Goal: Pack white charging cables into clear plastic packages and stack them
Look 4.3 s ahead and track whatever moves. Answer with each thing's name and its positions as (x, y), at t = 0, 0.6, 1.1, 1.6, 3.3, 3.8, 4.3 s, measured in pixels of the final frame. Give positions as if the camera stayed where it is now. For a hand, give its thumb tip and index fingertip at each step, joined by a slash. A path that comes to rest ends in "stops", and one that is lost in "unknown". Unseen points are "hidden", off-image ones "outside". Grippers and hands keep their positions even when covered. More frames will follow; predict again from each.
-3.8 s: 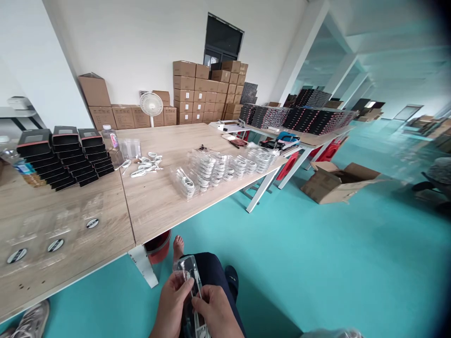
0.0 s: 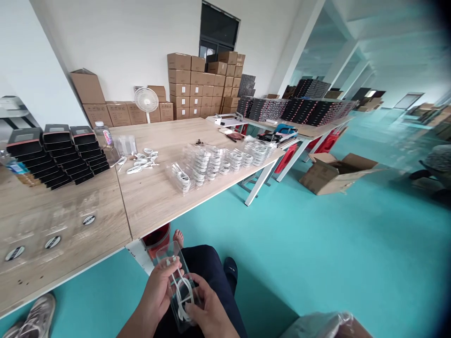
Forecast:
coiled white charging cable: (183, 293) (183, 306) (186, 282) (186, 286) (189, 174) (189, 171) (186, 172)
clear plastic package: (179, 286) (181, 291) (183, 274) (183, 279) (187, 174) (187, 171) (183, 171)
left hand: (182, 257)/(176, 261) (188, 263)/(182, 270) (189, 265)/(177, 241) (191, 272)/(177, 242) (191, 178)/(186, 163) (193, 179)/(190, 171) (152, 168)/(146, 160)
right hand: (184, 302)/(186, 275) (185, 292)/(182, 276) (186, 294)/(181, 279) (187, 298)/(184, 279) unknown

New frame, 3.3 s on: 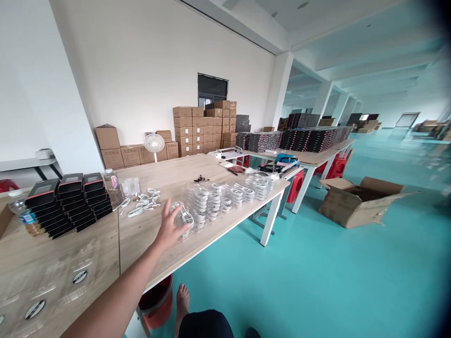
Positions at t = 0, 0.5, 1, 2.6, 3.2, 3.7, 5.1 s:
coiled white charging cable: (135, 212) (135, 212) (140, 210) outside outside outside hidden
left hand: (187, 219)/(182, 204) (190, 221)/(186, 212) (150, 209)/(145, 202) outside outside outside (139, 323)/(144, 306)

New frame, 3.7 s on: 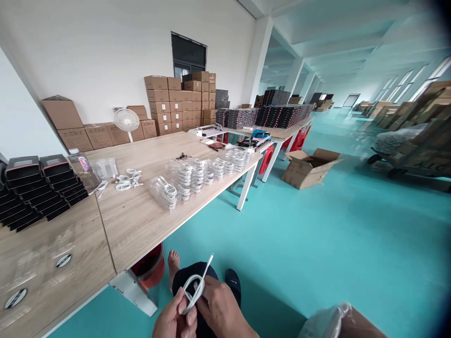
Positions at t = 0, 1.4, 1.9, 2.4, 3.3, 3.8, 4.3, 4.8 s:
coiled white charging cable: (195, 288) hidden hidden (202, 284) (185, 300) (184, 305) (183, 307) (184, 310)
clear plastic package: (68, 250) (68, 250) (99, 247) (125, 262) (179, 295) (178, 302) (178, 295) (181, 296)
left hand: (183, 285)/(179, 311) (139, 283)/(141, 269) (105, 268)/(121, 259) unknown

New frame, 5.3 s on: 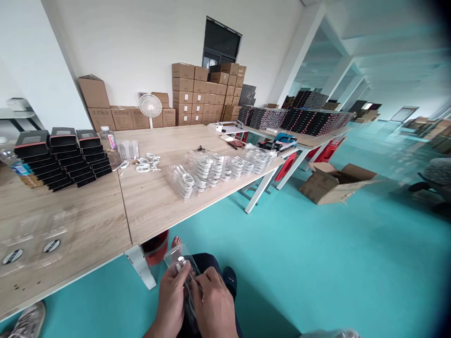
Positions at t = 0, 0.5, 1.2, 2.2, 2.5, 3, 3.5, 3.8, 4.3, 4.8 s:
coiled white charging cable: (190, 296) (190, 291) (180, 282) (176, 275) (181, 286) (181, 296) (184, 286) (179, 295) (183, 320) (185, 319)
clear plastic package: (185, 282) (184, 282) (173, 275) (169, 268) (173, 278) (176, 284) (180, 278) (176, 284) (186, 305) (188, 306)
left hand: (192, 258)/(186, 270) (182, 253)/(179, 259) (173, 249)/(170, 253) (174, 252)/(172, 250) (178, 254)/(175, 258) (180, 255)/(176, 262) (185, 270)/(182, 256) (183, 278)/(180, 261) (196, 300)/(197, 281) (197, 294)/(191, 293)
right hand: (196, 280)/(195, 287) (200, 300)/(195, 285) (189, 286)/(188, 281) (190, 269)/(186, 277) (185, 276)/(188, 278) (178, 287)/(184, 283) (184, 295)/(186, 295) (183, 294)/(183, 290) (195, 280)/(195, 279) (198, 277)/(202, 283)

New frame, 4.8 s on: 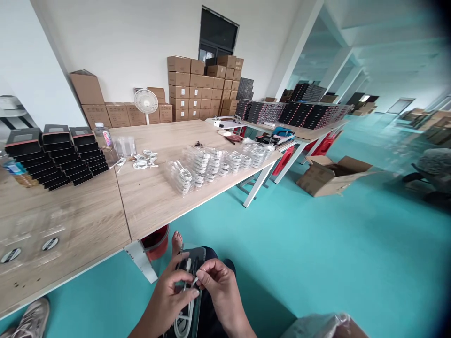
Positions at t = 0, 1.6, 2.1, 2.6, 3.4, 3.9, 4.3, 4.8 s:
coiled white charging cable: (185, 308) (193, 292) (188, 299) (189, 293) (182, 284) (180, 295) stops
clear plastic package: (187, 296) (192, 281) (189, 286) (188, 282) (179, 276) (177, 285) stops
right hand: (197, 269)/(201, 274) (199, 257)/(192, 254) (193, 263)/(186, 255) (194, 267)/(188, 251) (189, 296)/(187, 276) (186, 303)/(184, 283) (187, 309)/(183, 285) (188, 309)/(185, 285)

